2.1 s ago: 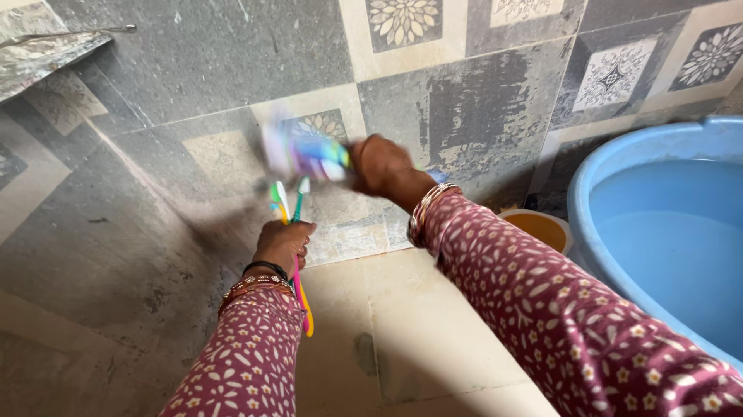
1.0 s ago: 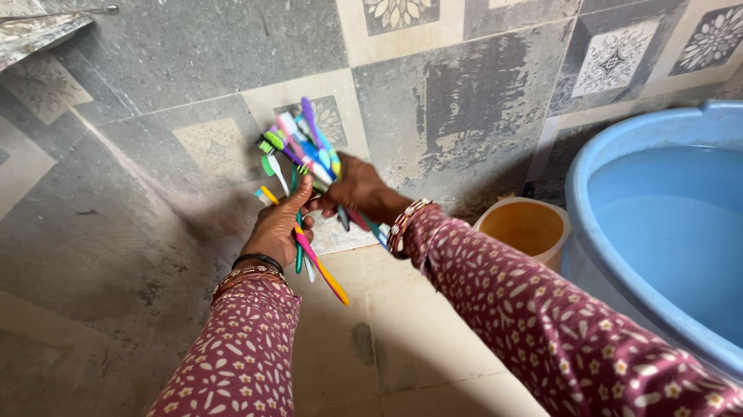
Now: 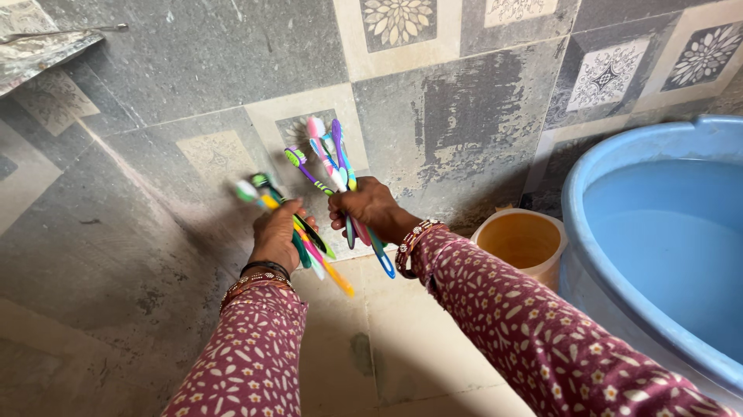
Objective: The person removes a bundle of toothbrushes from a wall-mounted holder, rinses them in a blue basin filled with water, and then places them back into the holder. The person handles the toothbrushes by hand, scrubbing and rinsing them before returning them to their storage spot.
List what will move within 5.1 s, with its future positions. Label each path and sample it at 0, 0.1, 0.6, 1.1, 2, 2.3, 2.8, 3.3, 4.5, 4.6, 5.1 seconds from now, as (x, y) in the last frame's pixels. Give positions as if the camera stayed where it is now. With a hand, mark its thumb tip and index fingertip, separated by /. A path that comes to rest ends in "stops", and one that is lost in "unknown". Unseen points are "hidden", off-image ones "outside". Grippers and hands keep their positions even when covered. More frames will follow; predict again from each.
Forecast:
bundle of colorful toothbrushes: (327, 199) (326, 199) (324, 206) (324, 204) (322, 210) (320, 207) (321, 212) (320, 206) (319, 215) (320, 214) (318, 223)
yellow and pink toothbrush: (309, 247) (310, 248) (320, 247) (315, 253) (315, 247) (313, 247) (316, 255) (324, 248) (330, 269) (330, 274) (329, 263)
left hand: (299, 197)/(296, 205) (309, 192)/(303, 205) (316, 186)/(314, 199) (312, 192)/(311, 209) (324, 193)/(316, 198) (324, 196)/(315, 200) (321, 200)/(310, 196) (316, 192)/(310, 187) (321, 192)/(319, 208) (325, 193)/(326, 205) (315, 196)/(314, 199)
right hand: (330, 203)/(335, 211) (333, 199)/(337, 209) (320, 212)/(321, 212) (326, 207)/(334, 209) (317, 216)/(322, 213) (313, 212)/(319, 209) (321, 218)/(328, 225) (317, 202)/(323, 208) (327, 202)/(336, 203) stops

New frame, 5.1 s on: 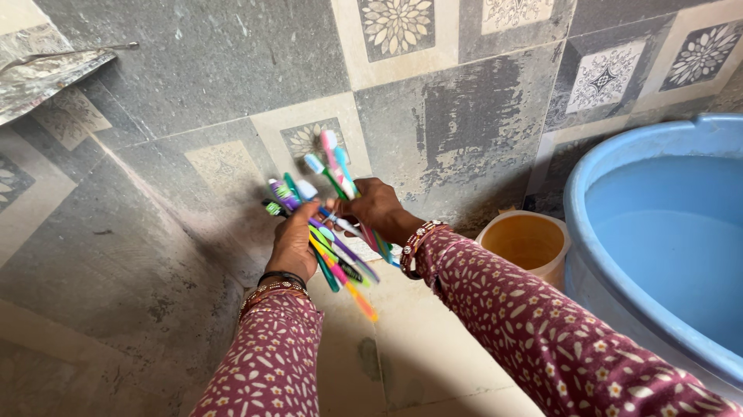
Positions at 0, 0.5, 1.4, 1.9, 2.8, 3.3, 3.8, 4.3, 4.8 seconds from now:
bundle of colorful toothbrushes: (320, 227) (310, 233) (308, 238) (315, 238) (315, 238) (322, 235) (319, 235) (325, 246) (340, 251)
yellow and pink toothbrush: (332, 266) (325, 274) (329, 274) (335, 277) (338, 268) (340, 266) (335, 268) (329, 285) (338, 288)
left hand: (318, 200)/(317, 204) (318, 205)/(311, 213) (309, 204)/(304, 209) (324, 201)/(321, 204) (318, 212)/(311, 210) (326, 204)/(322, 206) (325, 210)/(314, 206) (345, 229)/(336, 214) (360, 239)/(337, 224)
right hand: (328, 204)/(337, 206) (345, 200)/(349, 206) (344, 193)/(350, 204) (333, 197)/(339, 203) (335, 185)/(337, 193) (330, 221)/(331, 213) (330, 222)/(330, 213) (329, 133)/(349, 118) (313, 150)/(318, 158)

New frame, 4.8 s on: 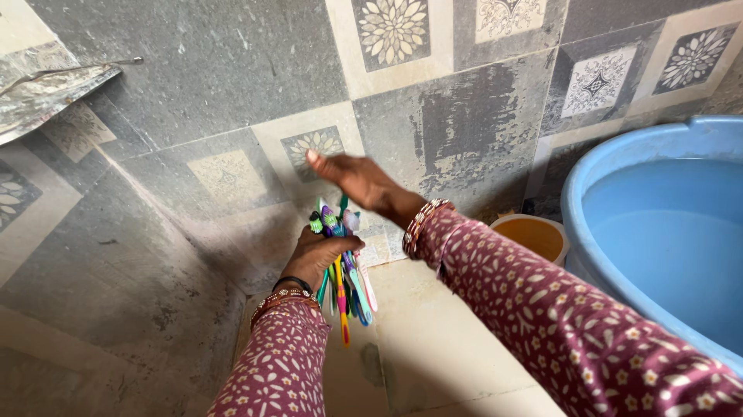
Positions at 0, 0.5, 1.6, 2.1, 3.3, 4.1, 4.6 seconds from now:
bundle of colorful toothbrushes: (341, 257) (345, 264) (325, 231) (315, 253) (380, 264) (380, 265) (374, 262)
yellow and pink toothbrush: (341, 292) (398, 397) (398, 397) (398, 397) (398, 397) (380, 372) (396, 319)
left hand: (361, 244)/(338, 231) (368, 240)/(356, 225) (287, 186)/(298, 203) (321, 209)/(311, 222) (394, 293)/(371, 280) (395, 295)/(368, 265) (393, 249)/(379, 246)
right hand: (314, 157)/(319, 166) (308, 180)/(324, 204) (385, 224)/(394, 209) (396, 272)/(395, 261) (438, 372)/(417, 359) (408, 336)/(406, 333) (404, 274)/(395, 257)

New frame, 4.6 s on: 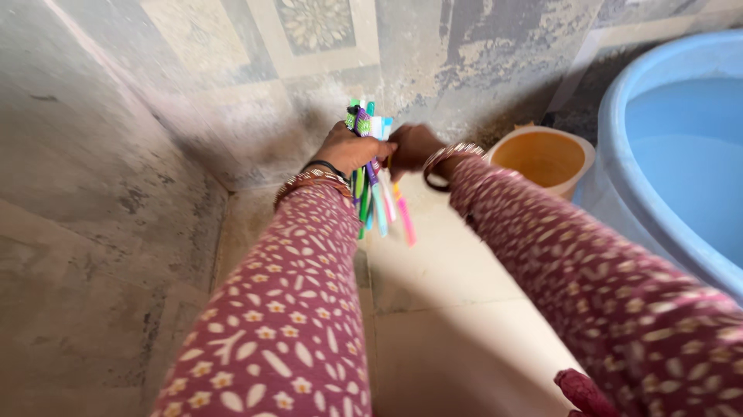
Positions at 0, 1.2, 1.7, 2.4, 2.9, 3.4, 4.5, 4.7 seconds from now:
bundle of colorful toothbrushes: (368, 164) (360, 145) (383, 140) (370, 138) (371, 141) (367, 162) (361, 173) (363, 168)
yellow and pink toothbrush: (402, 208) (388, 123) (419, 115) (394, 114) (392, 120) hidden hidden hidden
left hand: (392, 150)/(375, 148) (380, 117)/(374, 110) (404, 105)/(394, 101) (391, 104)/(382, 99) (391, 93)/(384, 95) (379, 112)/(374, 114) (390, 163)/(373, 145) (391, 150)/(372, 133)
right hand: (398, 182)/(390, 164) (379, 90)/(375, 77) (371, 71)/(394, 63) (366, 65)/(391, 70) (346, 61)/(356, 31) (312, 89)/(328, 93) (321, 114)/(343, 106) (310, 109)/(335, 100)

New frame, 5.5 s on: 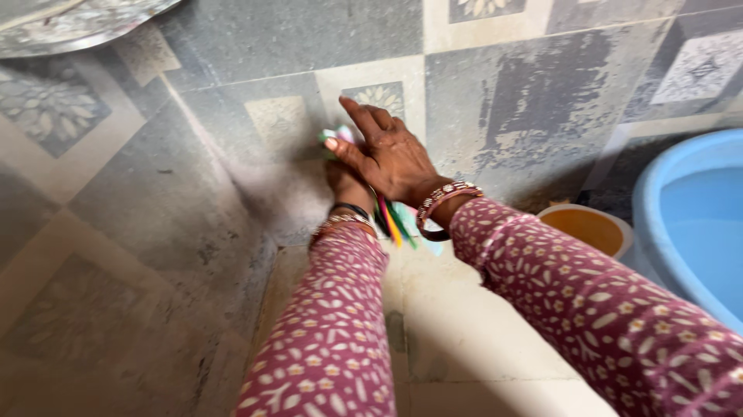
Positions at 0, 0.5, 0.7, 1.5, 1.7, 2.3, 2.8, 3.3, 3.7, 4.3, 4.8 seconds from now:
bundle of colorful toothbrushes: (377, 197) (366, 162) (373, 173) (400, 93) (376, 142) (372, 136) (404, 161) (418, 184) (419, 182) (396, 181) (395, 147)
yellow and pink toothbrush: (389, 220) (368, 188) (378, 188) (409, 68) (363, 136) (381, 148) (395, 158) (413, 180) (411, 178) hidden hidden
left hand: (379, 131)/(370, 131) (378, 109)/(364, 114) (372, 100)/(366, 114) (305, 111)/(347, 126) (342, 153)/(353, 166) (371, 168)/(370, 170) (380, 171)/(376, 175) (372, 195)/(376, 190) (361, 181)/(368, 192) (364, 204)/(359, 202) (368, 195)/(364, 204)
right hand: (330, 148)/(345, 95) (367, 109)/(396, 87) (353, 153)/(392, 99) (391, 143)/(412, 120) (411, 172)/(406, 138) (407, 171)/(404, 133) (443, 187)/(432, 164) (456, 216)/(455, 205) (450, 202)/(446, 188) (440, 186)/(418, 164) (433, 168)/(421, 149)

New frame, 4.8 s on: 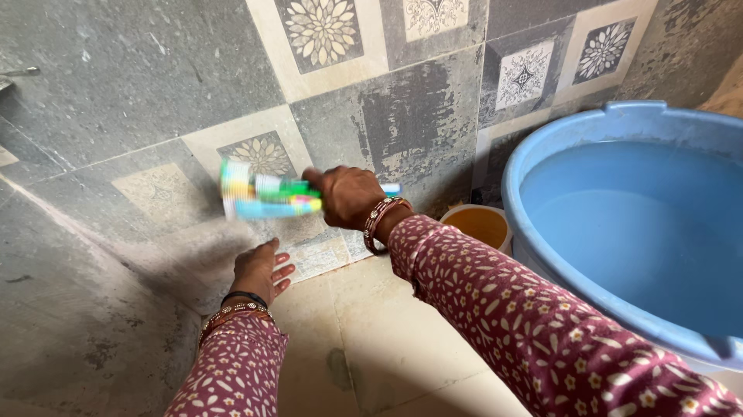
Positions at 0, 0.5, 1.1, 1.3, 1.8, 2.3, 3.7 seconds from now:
bundle of colorful toothbrushes: (288, 192) (302, 232) outside outside outside outside hidden
yellow and pink toothbrush: hidden (288, 241) outside outside outside outside hidden
left hand: (278, 242)/(277, 251) (299, 260)/(297, 261) outside outside outside outside unknown
right hand: (329, 204)/(314, 188) (327, 229)/(317, 215) (157, 5)/outside outside outside outside unknown

